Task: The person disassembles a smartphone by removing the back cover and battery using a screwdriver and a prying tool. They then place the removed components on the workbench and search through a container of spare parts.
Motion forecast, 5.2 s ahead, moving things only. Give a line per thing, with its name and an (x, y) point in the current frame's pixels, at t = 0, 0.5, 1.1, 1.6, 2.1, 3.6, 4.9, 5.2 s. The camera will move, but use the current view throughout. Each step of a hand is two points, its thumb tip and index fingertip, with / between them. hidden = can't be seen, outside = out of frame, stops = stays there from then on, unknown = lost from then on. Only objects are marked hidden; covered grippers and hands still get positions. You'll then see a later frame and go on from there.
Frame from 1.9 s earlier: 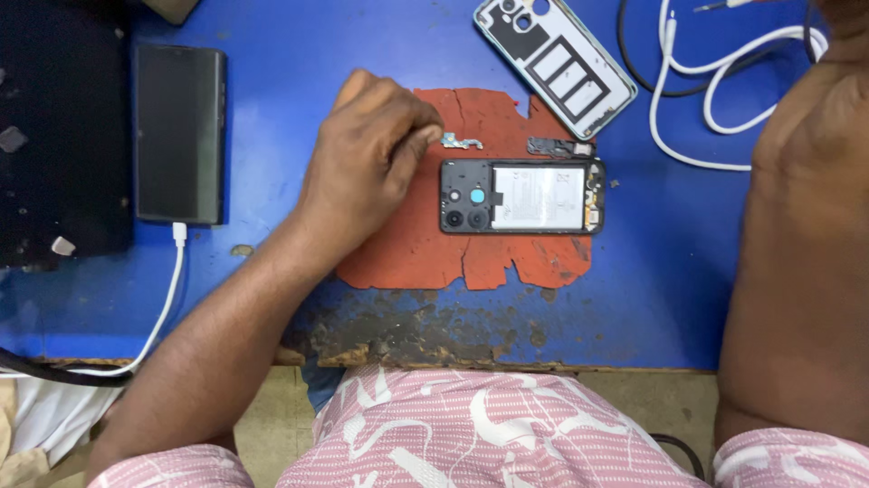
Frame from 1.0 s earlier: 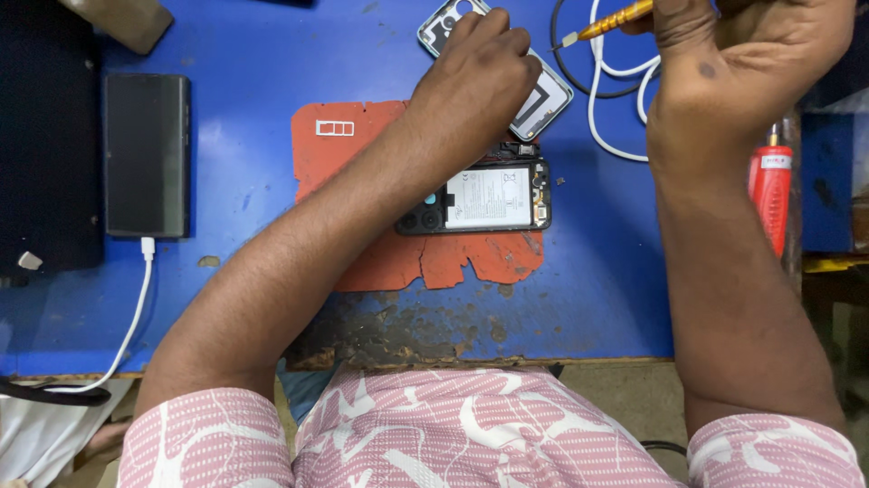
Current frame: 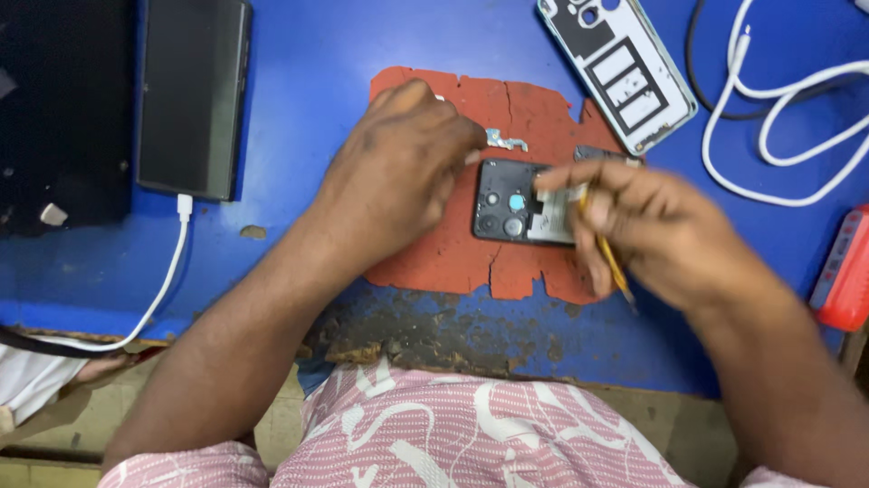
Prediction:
gold precision screwdriver: (606, 252) (581, 234) (586, 236) (583, 234) (626, 195) (575, 245) (568, 259) (565, 245)
black camera and motherboard cover plate: (504, 201) (504, 201) (491, 222) (487, 211) (473, 186) (434, 83) stops
opened black smartphone body: (550, 205) (540, 205) (543, 204) (541, 192) (543, 160) stops
silver phone battery: (559, 213) (555, 209) (556, 207) (554, 193) (563, 154) stops
left hand: (458, 160)/(476, 147) (455, 193)/(475, 144) (478, 259)/(517, 166) (474, 255)/(512, 150) (462, 234)/(499, 132) (479, 262)/(513, 226) (470, 219)/(493, 203) (469, 220)/(493, 202)
right hand: (590, 200)/(544, 178) (569, 241)/(517, 212) (575, 238)/(522, 215) (569, 236)/(523, 216) (597, 210)/(571, 195) (566, 236)/(535, 214) (566, 242)/(521, 208) (562, 232)/(521, 190)

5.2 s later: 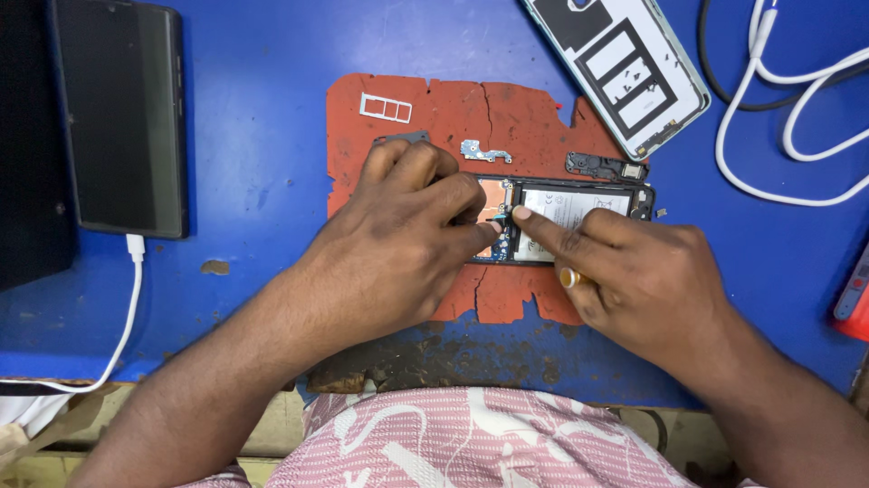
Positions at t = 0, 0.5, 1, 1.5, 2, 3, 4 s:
gold precision screwdriver: (569, 278) (561, 267) (553, 263) (534, 265) (528, 266) (559, 252) (645, 224)
left hand: (459, 256)/(486, 235) (457, 257)/(479, 235) (460, 247)/(476, 227) (461, 244)/(479, 227) (461, 241)/(479, 222) (449, 249)/(481, 218) (454, 243)/(476, 215)
right hand: (566, 258)/(519, 216) (560, 246)/(511, 196) (551, 257)/(506, 195) (539, 268)/(503, 191) (542, 254)/(505, 189) (553, 227)/(511, 186) (602, 191)/(583, 160)

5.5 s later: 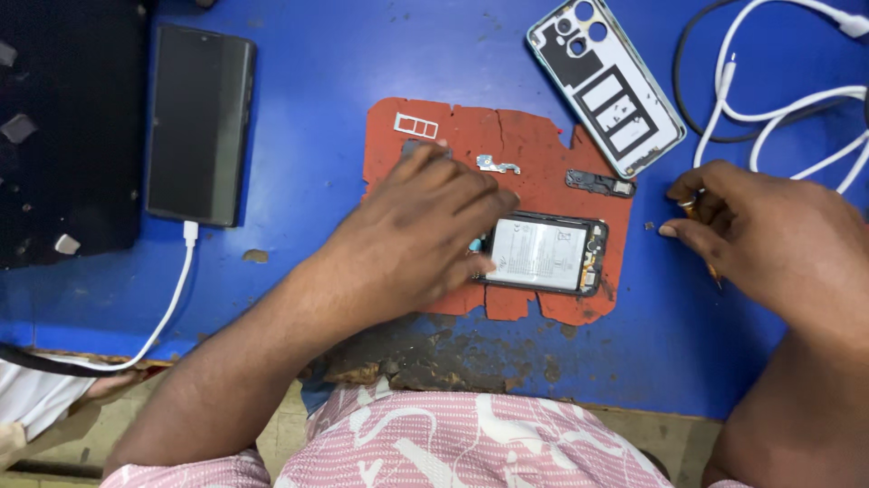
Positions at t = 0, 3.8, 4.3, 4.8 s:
gold precision screwdriver: (702, 240) (659, 216) stops
opened black smartphone body: (519, 251) (495, 253) stops
silver phone battery: (538, 253) (511, 256) stops
right hand: (668, 230)/(684, 200) (591, 210)/(606, 172) (586, 219)/(602, 178) (613, 198)/(627, 175)

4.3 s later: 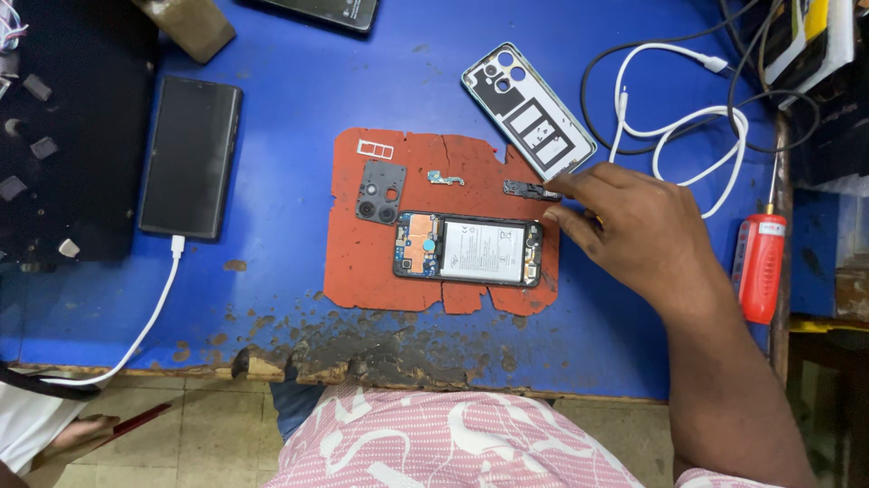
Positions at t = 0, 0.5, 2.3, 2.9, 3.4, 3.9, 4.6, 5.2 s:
opened black smartphone body: (468, 249) (468, 249) (468, 249) (461, 214) stops
silver phone battery: (482, 251) (482, 251) (482, 251) (473, 216) stops
thin metal prying blade: hidden (213, 133) hidden (502, 187) stops
right hand: (546, 218)/(557, 182) (566, 196)/(575, 174) (553, 183)/(549, 170) (523, 200)/(514, 181) (519, 203)/(507, 187) (540, 190)/(513, 185) (515, 201)/(511, 184) (516, 201)/(509, 185)

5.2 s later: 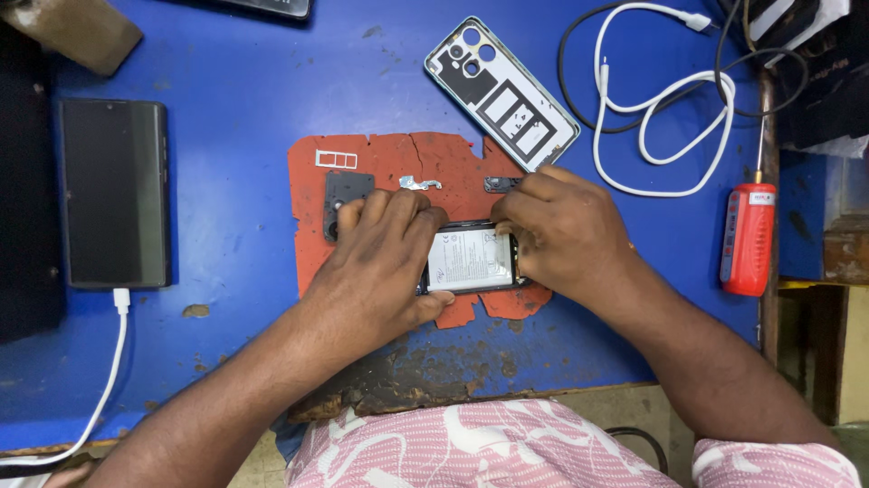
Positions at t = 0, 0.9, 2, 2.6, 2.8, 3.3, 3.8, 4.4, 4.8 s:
silver phone battery: (470, 259) (466, 259) (470, 261) (477, 263) (476, 262) (476, 263) (475, 265) (486, 262) (489, 265)
thin metal prying blade: (490, 225) (490, 222) (498, 211) (465, 231) hidden hidden hidden hidden hidden
left hand: (446, 309)/(440, 223) (446, 304)/(441, 224) (442, 318)/(428, 219) (437, 318)/(411, 232) (437, 314)/(410, 231) (437, 315)/(409, 238) (438, 317)/(410, 241) (441, 316)/(412, 243) (437, 309)/(430, 244)
right hand: (509, 233)/(501, 220) (510, 217)/(502, 213) (519, 206)/(513, 202) (488, 230)/(473, 222) (492, 230)/(467, 225) (473, 221)/(470, 217) (483, 232)/(470, 228) (489, 224)/(480, 222) (502, 221)/(489, 224)

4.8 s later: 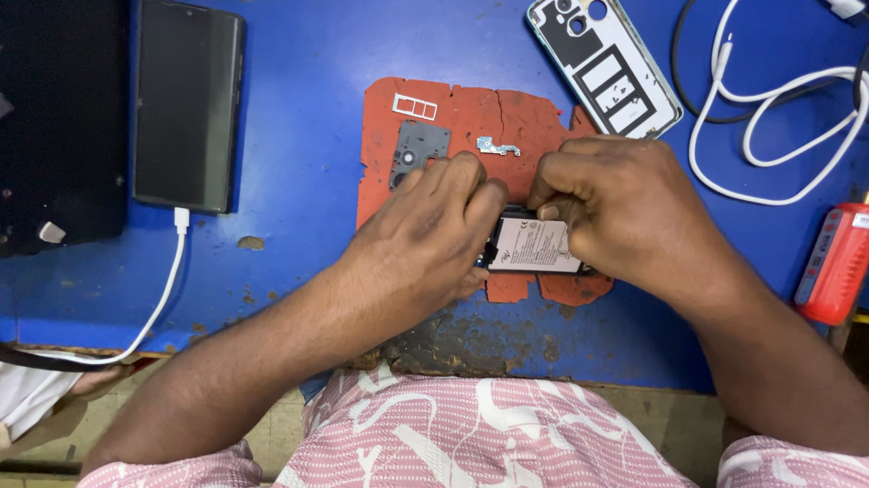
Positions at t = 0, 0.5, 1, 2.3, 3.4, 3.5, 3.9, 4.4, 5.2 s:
opened black smartphone body: (516, 240) (515, 236) (519, 238) (526, 234) (530, 227) (528, 224) (530, 226) stops
left hand: (475, 282)/(484, 213) (482, 236)/(500, 220) (479, 262)/(507, 202) (468, 249)/(510, 207) (477, 244)/(516, 202) (476, 245)/(513, 201) (477, 244)/(517, 201) (474, 250)/(512, 206) (475, 250)/(509, 207)
right hand: (561, 200)/(548, 201) (567, 205)/(560, 206) (573, 211)/(556, 207) (555, 212)/(557, 205) (572, 210)/(559, 202) (576, 225)/(566, 214) (583, 223)/(578, 215) (578, 214)/(569, 209) (566, 218)/(570, 210)

